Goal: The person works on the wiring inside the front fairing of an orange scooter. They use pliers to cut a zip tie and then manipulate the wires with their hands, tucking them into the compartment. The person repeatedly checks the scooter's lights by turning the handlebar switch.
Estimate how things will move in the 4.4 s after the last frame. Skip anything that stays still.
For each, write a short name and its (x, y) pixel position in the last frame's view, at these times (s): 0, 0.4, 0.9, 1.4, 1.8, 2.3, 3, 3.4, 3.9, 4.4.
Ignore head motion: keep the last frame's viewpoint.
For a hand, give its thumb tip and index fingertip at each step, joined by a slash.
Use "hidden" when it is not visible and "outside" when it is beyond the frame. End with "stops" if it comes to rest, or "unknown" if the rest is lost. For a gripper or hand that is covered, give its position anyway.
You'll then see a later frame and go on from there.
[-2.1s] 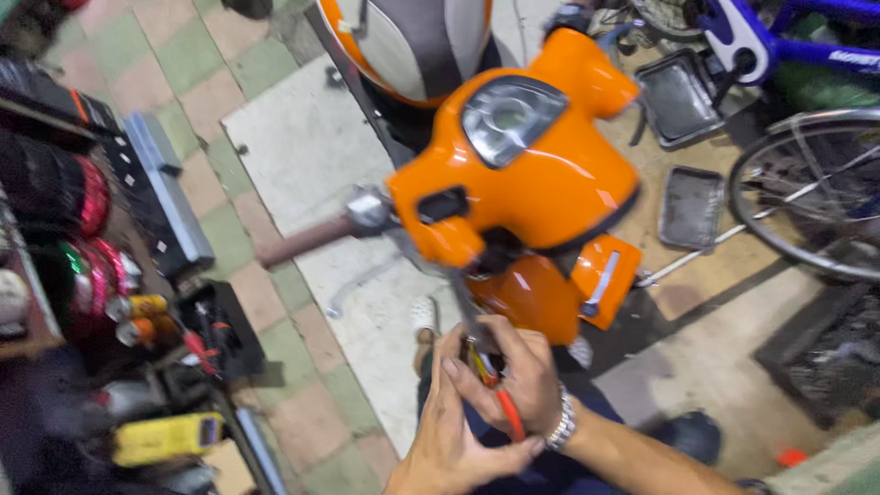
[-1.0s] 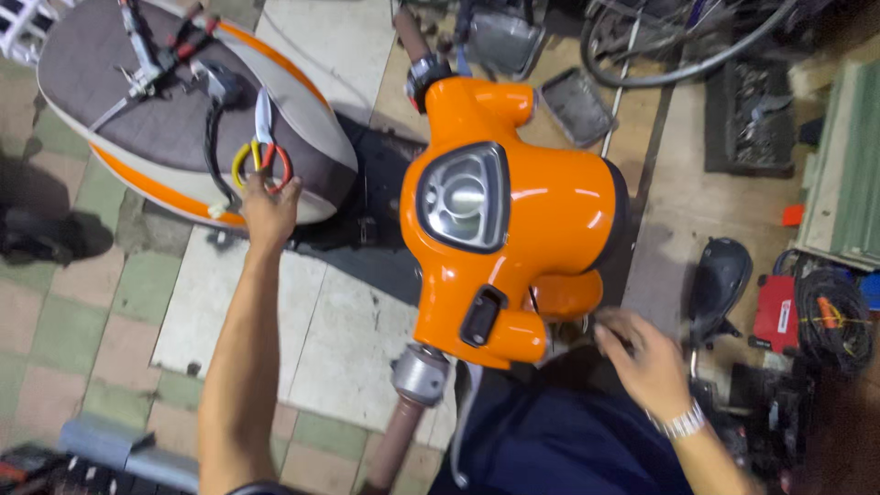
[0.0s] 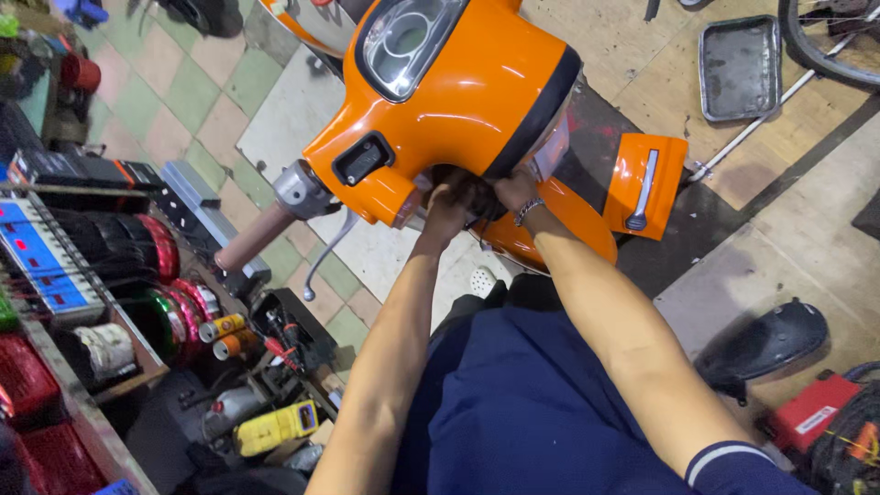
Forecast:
bundle of black scooter wires: (480, 199) (485, 198) (472, 184) (472, 186) (480, 198) (480, 189) (467, 191) (475, 201) (456, 190) (453, 202)
left hand: (471, 190)/(467, 178) (476, 191)/(470, 181) (455, 201)/(453, 195) (486, 227)/(478, 207) (475, 196)/(472, 183) (477, 207)/(472, 203) (484, 219)/(481, 210) (470, 199)/(462, 191) (475, 227)/(465, 203) (525, 244)/(517, 238)
right hand: (485, 175)/(486, 163) (499, 175)/(492, 165) (484, 203)/(483, 177) (488, 185)/(487, 179) (488, 175)/(483, 157) (494, 201)/(493, 172) (483, 180)/(488, 180) (483, 152)/(484, 143) (483, 220)/(479, 189) (475, 189)/(474, 175)

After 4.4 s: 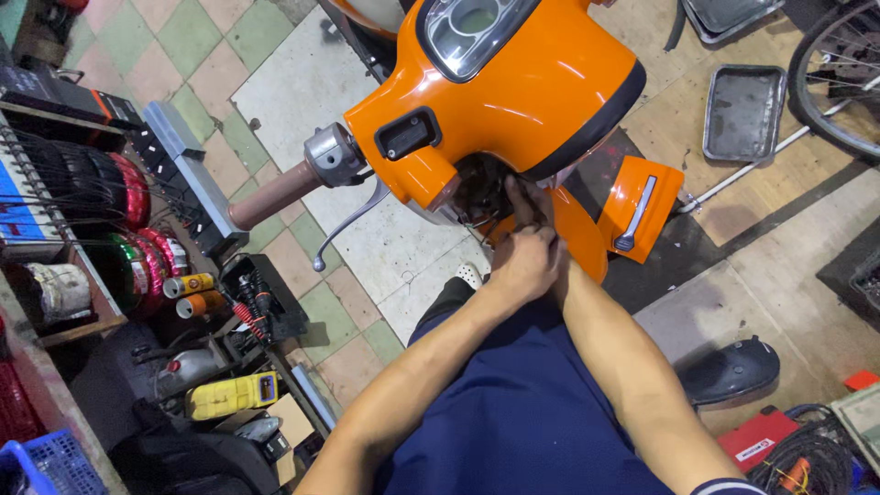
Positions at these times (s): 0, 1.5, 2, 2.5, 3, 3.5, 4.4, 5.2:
bundle of black scooter wires: (480, 193) (498, 187) (491, 187) (503, 198) (497, 189) (485, 198) (500, 202) (488, 197)
left hand: (553, 249)/(545, 241) (488, 200)/(485, 194) (547, 236)/(543, 229) (498, 184)/(495, 172) (483, 218)/(488, 197) (539, 257)/(535, 252) (496, 185)/(491, 169) (487, 229)/(487, 214)
right hand: (505, 184)/(506, 169) (517, 187)/(514, 172) (512, 175)/(513, 161) (505, 156)/(500, 152) (502, 200)/(513, 171) (508, 177)/(505, 170) (500, 154)/(497, 151) (500, 214)/(499, 188)

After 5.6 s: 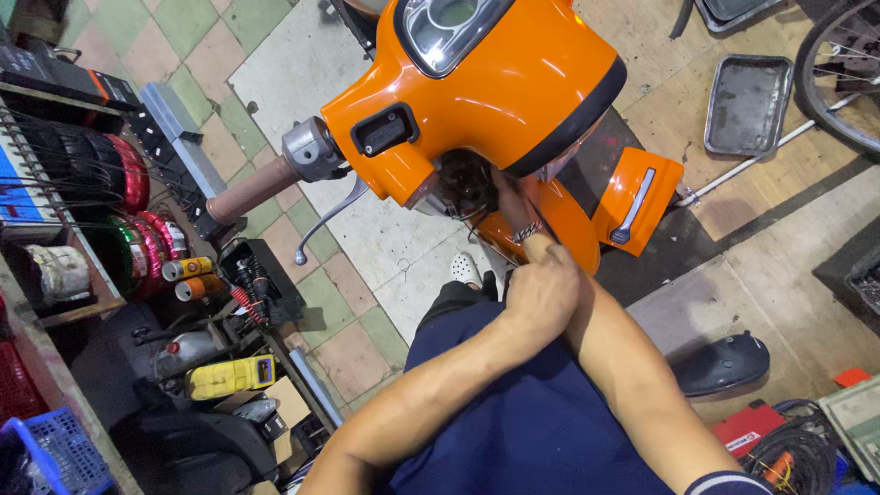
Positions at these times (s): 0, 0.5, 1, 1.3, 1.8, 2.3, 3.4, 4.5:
strip of black electrical tape: (533, 220) (526, 199) (553, 200) hidden hidden hidden (541, 255) (533, 234)
left hand: (557, 269)/(542, 250) (470, 170)/(471, 159) (459, 188)/(460, 168) (454, 181)/(450, 172) (450, 172)/(449, 172) (444, 180)/(438, 172) (470, 218)/(464, 209) (461, 177)/(459, 158)
right hand: (489, 173)/(492, 158) (496, 161)/(496, 144) (505, 177)/(492, 157) (535, 188)/(518, 166) (483, 212)/(489, 166) (484, 204)/(488, 167) (484, 169)/(481, 158) (498, 187)/(487, 164)

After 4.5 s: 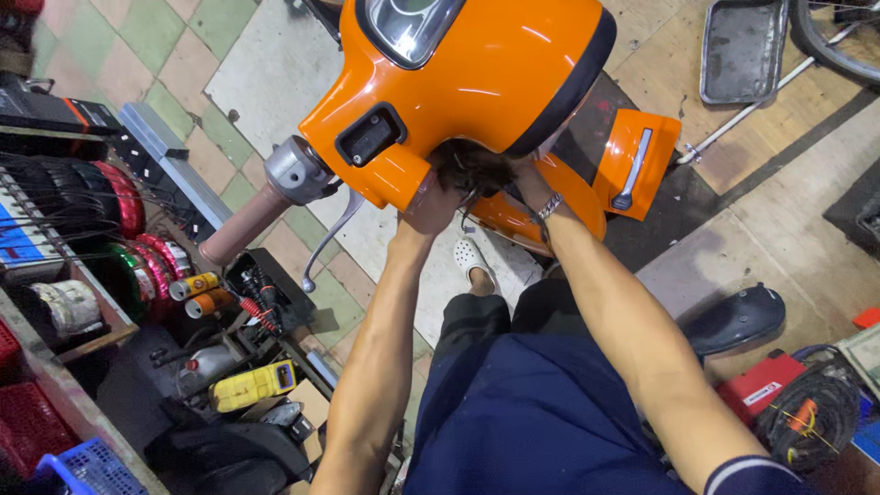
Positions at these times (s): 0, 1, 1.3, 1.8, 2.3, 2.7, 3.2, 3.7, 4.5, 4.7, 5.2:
strip of black electrical tape: (538, 223) (515, 229) (489, 185) (532, 197) (543, 164) (519, 235) hidden hidden (603, 234) (551, 211) (574, 206)
left hand: (456, 177)/(451, 158) (487, 252)/(474, 238) (452, 176)/(453, 159) (442, 186)/(445, 177) (485, 205)/(475, 185) (565, 331)/(545, 327) (455, 169)/(457, 159) (474, 179)/(467, 167) (658, 376)/(639, 345) (464, 185)/(459, 177) (446, 170)/(449, 166)
right hand: (495, 178)/(482, 155) (476, 138)/(471, 130) (464, 143)/(460, 134) (492, 152)/(487, 131) (474, 160)/(470, 140) (476, 147)/(474, 130) (476, 125)/(467, 122) (529, 160)/(526, 142) (473, 133)/(466, 128) (464, 128)/(457, 124) (470, 134)/(455, 137)

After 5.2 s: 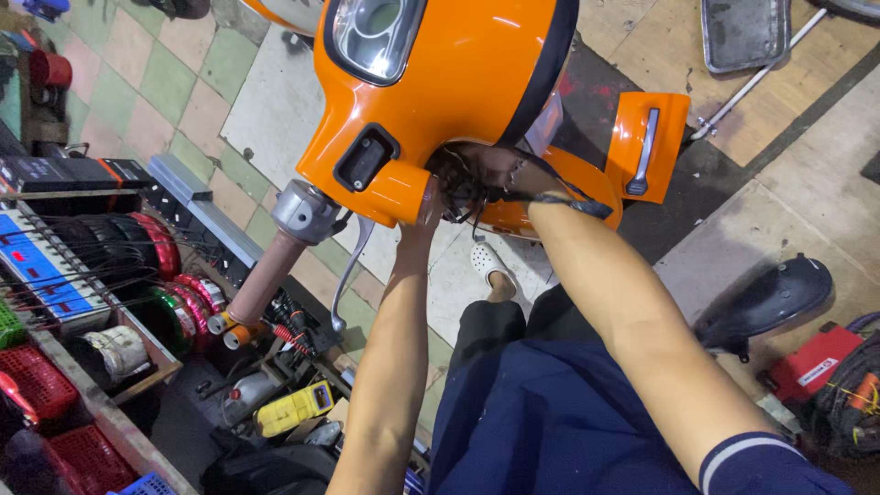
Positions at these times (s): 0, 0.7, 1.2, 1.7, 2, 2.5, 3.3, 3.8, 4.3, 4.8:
strip of black electrical tape: (564, 201) (612, 268) (547, 233) (556, 225) (556, 229) (558, 224) (544, 237) (541, 231) (536, 216) (532, 224)
left hand: (431, 183)/(433, 179) (448, 180)/(436, 167) (448, 175)/(446, 165) (458, 165)/(454, 159) (459, 163)/(457, 159) (448, 164)/(449, 154) (437, 193)/(438, 179) (441, 186)/(444, 173) (445, 167)/(443, 165) (436, 180)/(439, 163)
right hand: (450, 145)/(436, 150) (574, 204)/(581, 204) (475, 166)/(472, 169) (480, 173)/(481, 168) (481, 184)/(481, 177) (468, 166)/(464, 151) (474, 172)/(473, 160) (469, 171)/(474, 160) (464, 164)/(470, 156) (461, 168)/(464, 158)

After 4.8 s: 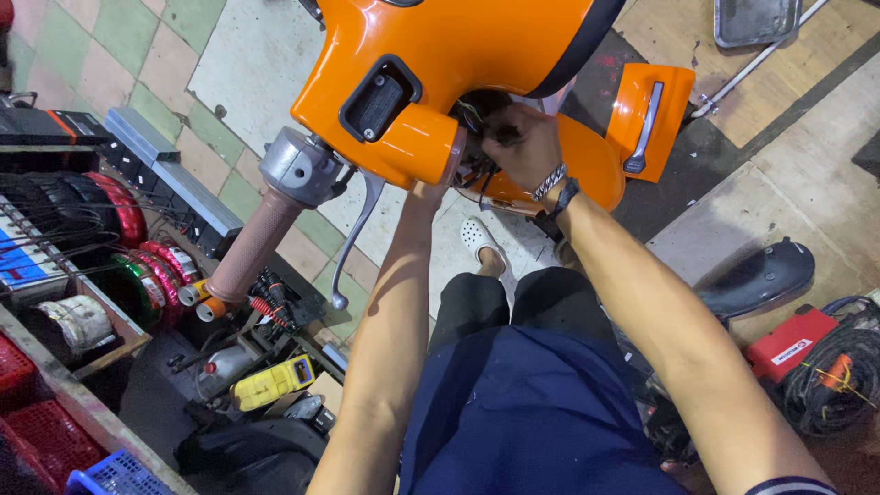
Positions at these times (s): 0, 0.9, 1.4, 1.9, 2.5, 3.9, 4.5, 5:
strip of black electrical tape: (562, 201) (573, 199) (574, 191) (577, 185) (576, 187) (565, 199) (568, 197) (571, 181)
left hand: (449, 151)/(452, 133) (454, 157)/(451, 141) (457, 151)/(460, 139) (456, 148)/(458, 132) (459, 153)/(458, 138) (462, 161)/(470, 136) (465, 159)/(464, 137) (478, 144)/(470, 134)

